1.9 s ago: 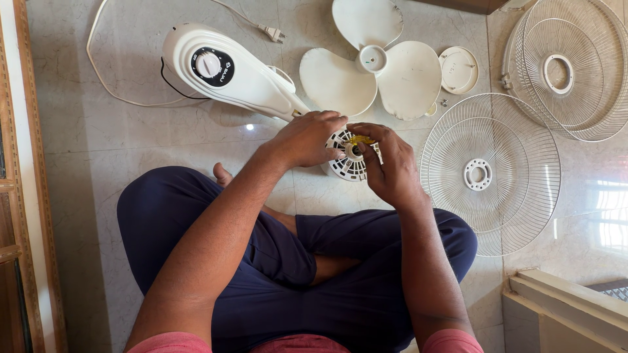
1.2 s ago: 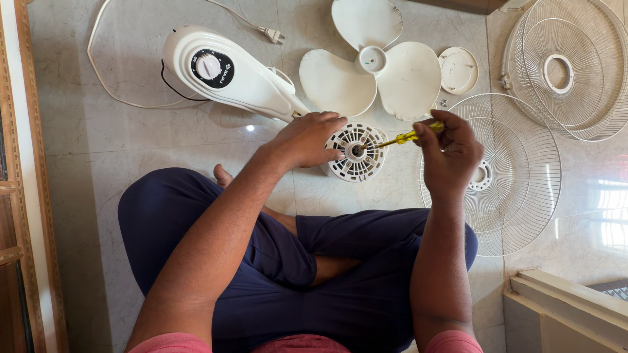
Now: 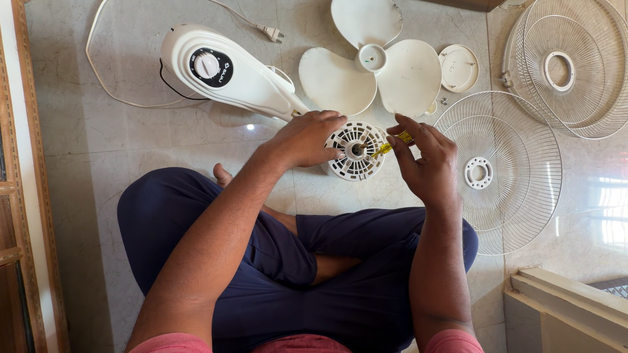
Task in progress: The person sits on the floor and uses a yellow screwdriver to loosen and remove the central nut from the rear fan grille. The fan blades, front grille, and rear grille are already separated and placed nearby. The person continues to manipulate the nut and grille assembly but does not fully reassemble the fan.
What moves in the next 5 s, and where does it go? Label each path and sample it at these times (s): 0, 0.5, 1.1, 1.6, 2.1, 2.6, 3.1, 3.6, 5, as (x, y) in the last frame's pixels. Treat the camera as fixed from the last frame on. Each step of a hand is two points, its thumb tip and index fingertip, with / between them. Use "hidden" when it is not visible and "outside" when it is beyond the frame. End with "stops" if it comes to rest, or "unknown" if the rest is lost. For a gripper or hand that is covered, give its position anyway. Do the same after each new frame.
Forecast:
yellow screwdriver: (390, 145) (394, 149) (389, 130) (389, 133) (388, 134) (387, 135) (389, 135) (386, 133) (389, 128)
right hand: (391, 137)/(397, 117) (402, 138)/(411, 107) (395, 126)/(406, 108) (394, 129)/(403, 107) (392, 131)/(401, 108) (391, 133)/(401, 108) (397, 130)/(402, 106) (385, 132)/(396, 113) (400, 126)/(418, 115)

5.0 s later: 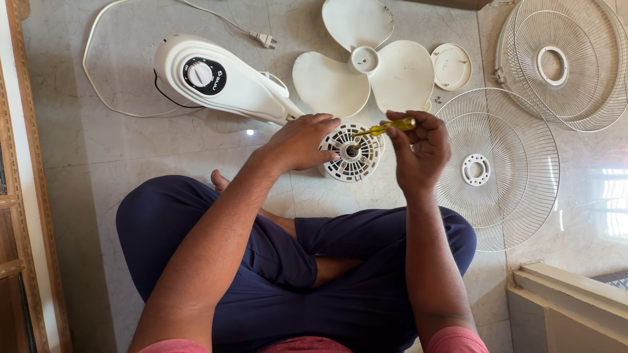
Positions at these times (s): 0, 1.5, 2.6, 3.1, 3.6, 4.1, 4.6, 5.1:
yellow screwdriver: (381, 128) (348, 140) (361, 150) (358, 151) (358, 153) (383, 147) stops
right hand: (391, 126)/(408, 114) (351, 141)/(353, 121) (357, 153)/(366, 136) (350, 158)/(357, 139) (356, 157)/(353, 142) (392, 144)/(394, 129) (379, 145)/(389, 136) (376, 146)/(387, 136)

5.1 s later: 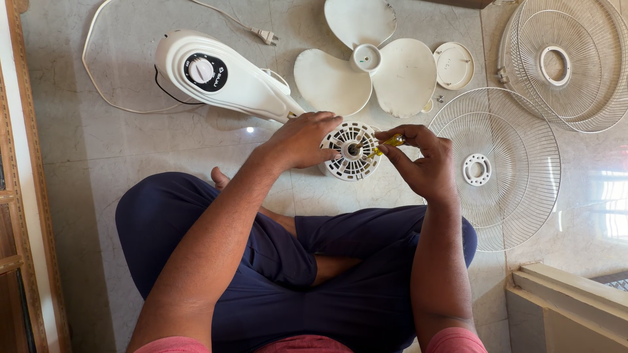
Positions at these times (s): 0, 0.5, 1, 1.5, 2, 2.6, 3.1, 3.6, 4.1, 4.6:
yellow screwdriver: (384, 146) (381, 148) (384, 146) (383, 130) (379, 131) (378, 131) (380, 130) (381, 137) (400, 133) (398, 129)
right hand: (381, 145)/(392, 135) (379, 149)/(380, 132) (394, 146)/(395, 116) (385, 132)/(401, 117) (382, 133)/(392, 115) (383, 134)/(391, 115) (386, 132)/(393, 109) (397, 144)/(392, 136) (417, 135)/(419, 129) (419, 131)/(427, 117)

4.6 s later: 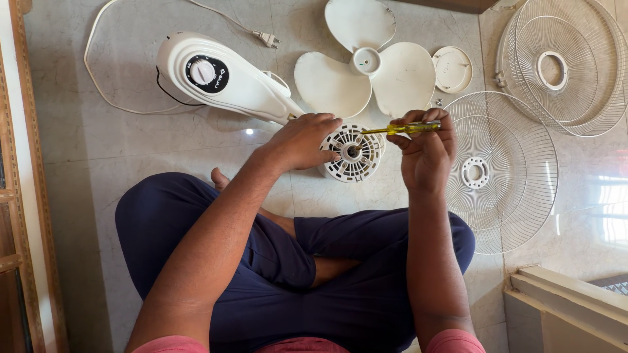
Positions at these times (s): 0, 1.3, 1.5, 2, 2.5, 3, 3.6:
yellow screwdriver: (397, 129) (359, 134) (357, 133) (355, 134) (351, 135) (349, 133) (369, 134)
left hand: (337, 161)/(338, 120) (325, 154)/(334, 122) stops
right hand: (418, 132)/(426, 118) (360, 132)/(371, 121) (358, 132)/(368, 120) (357, 134)/(361, 117) (353, 137)/(361, 118) (347, 135)/(355, 115) (381, 138)/(383, 123)

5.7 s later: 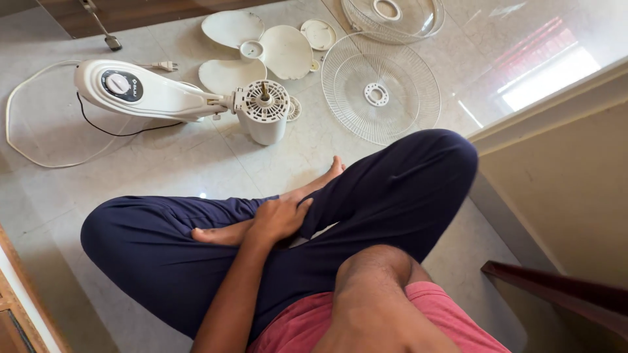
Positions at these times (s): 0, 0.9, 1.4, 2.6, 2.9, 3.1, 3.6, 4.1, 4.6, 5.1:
yellow screwdriver: hidden (304, 51) (286, 66) (277, 67) (276, 65) (277, 65) (276, 66) (275, 66) (270, 58) (283, 64)
left hand: (310, 202)/(297, 208) (230, 116)/(218, 115) (272, 117)/(237, 81) stops
right hand: outside/(419, 340) (307, 31)/(299, 25) (292, 57)/(292, 48) (271, 67)/(285, 60) (270, 65)/(285, 58) (271, 65)/(286, 59) (269, 65)/(285, 59) (265, 67)/(284, 60) (262, 61)/(265, 49) (277, 61)/(282, 55)

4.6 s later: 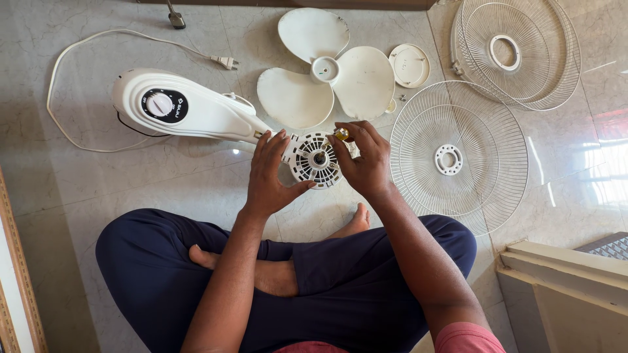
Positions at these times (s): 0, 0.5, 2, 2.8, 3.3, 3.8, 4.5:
yellow screwdriver: (339, 135) (353, 141) (343, 144) (337, 148) (331, 161) (346, 157) (416, 188)
left hand: (316, 185)/(287, 138) (315, 186)/(287, 140) (315, 184)/(287, 139) (315, 184)/(287, 138) (316, 184)/(288, 137) (317, 187)/(288, 139) (294, 185)/(260, 158)
right hand: (328, 135)/(337, 123) (348, 137)/(356, 129) (334, 147)/(346, 136) (329, 155)/(343, 142) (325, 171)/(331, 154) (347, 159)/(347, 136) (438, 182)/(446, 172)

